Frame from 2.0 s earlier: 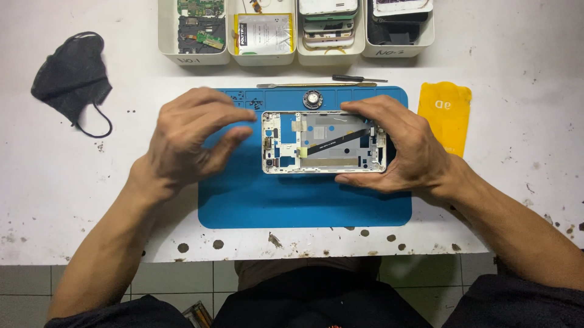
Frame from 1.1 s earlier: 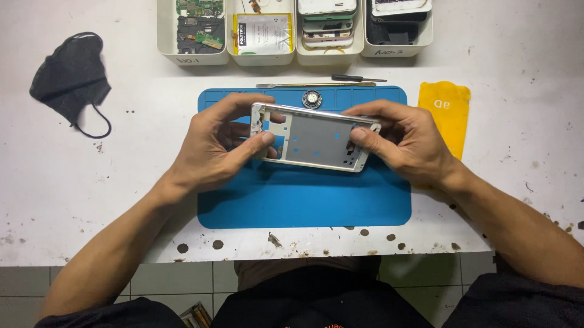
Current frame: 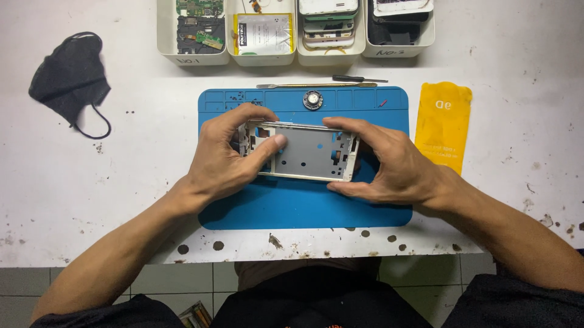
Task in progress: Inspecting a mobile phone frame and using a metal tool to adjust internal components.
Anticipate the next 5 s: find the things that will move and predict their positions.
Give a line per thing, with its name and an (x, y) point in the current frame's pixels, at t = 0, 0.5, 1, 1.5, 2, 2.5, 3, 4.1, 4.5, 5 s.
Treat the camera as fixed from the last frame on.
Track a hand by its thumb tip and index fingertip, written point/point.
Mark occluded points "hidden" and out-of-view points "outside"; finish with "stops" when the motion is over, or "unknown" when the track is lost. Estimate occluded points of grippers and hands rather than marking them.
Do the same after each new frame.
white phone frame: (301, 151) (299, 163) (312, 145) (307, 126) (309, 168) (308, 169) stops
small black screwdriver: (359, 79) (359, 79) (359, 79) (359, 79) (359, 79) (359, 79) (359, 79) (359, 79) (350, 76) (336, 75)
left hand: (276, 136)/(278, 121) (291, 154)/(274, 134) (255, 109)/(260, 108) (266, 152)/(251, 77) (288, 155)/(297, 127) (280, 140)/(272, 120) (270, 134)/(267, 113) (288, 161)/(290, 112) (289, 165)/(286, 111) (294, 165)/(286, 129)
right hand: (334, 184)/(327, 117) (331, 189)/(316, 128) (345, 177)/(336, 107) (355, 180)/(344, 109) (329, 189)/(318, 162) (329, 170)/(333, 156) (328, 167)/(331, 156) (359, 99)/(356, 85) (356, 86)/(356, 71) (342, 92)/(348, 77)

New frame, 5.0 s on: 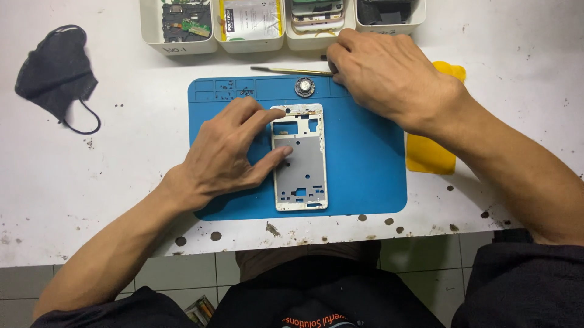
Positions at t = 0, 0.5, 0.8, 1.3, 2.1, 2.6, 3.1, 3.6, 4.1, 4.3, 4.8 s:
metal pry tool: (312, 72) (368, 79) (387, 65) (391, 75) (352, 95) (312, 124) (315, 91) (330, 51) (351, 61) (326, 87) (319, 80)
small black screwdriver: (328, 57) (347, 50) stops
left hand: (289, 151)/(279, 114) (298, 171)/(293, 108) (298, 170)/(293, 106) (298, 172)/(294, 107) (299, 171)/(293, 106) (299, 173)/(271, 77) (298, 172)/(274, 93) (298, 172)/(293, 112) (296, 151)/(292, 101) (304, 141)/(298, 103) (290, 135)/(291, 129)
right hand: (335, 75)/(341, 60) (354, 85)/(354, 76) (344, 110)/(341, 100) (348, 113)/(345, 106) (344, 118)/(333, 114) (321, 135)/(321, 126) (321, 111)/(322, 104) (327, 80)/(331, 81) (337, 100)/(332, 92) (310, 123)/(308, 117) (293, 126)/(308, 117)

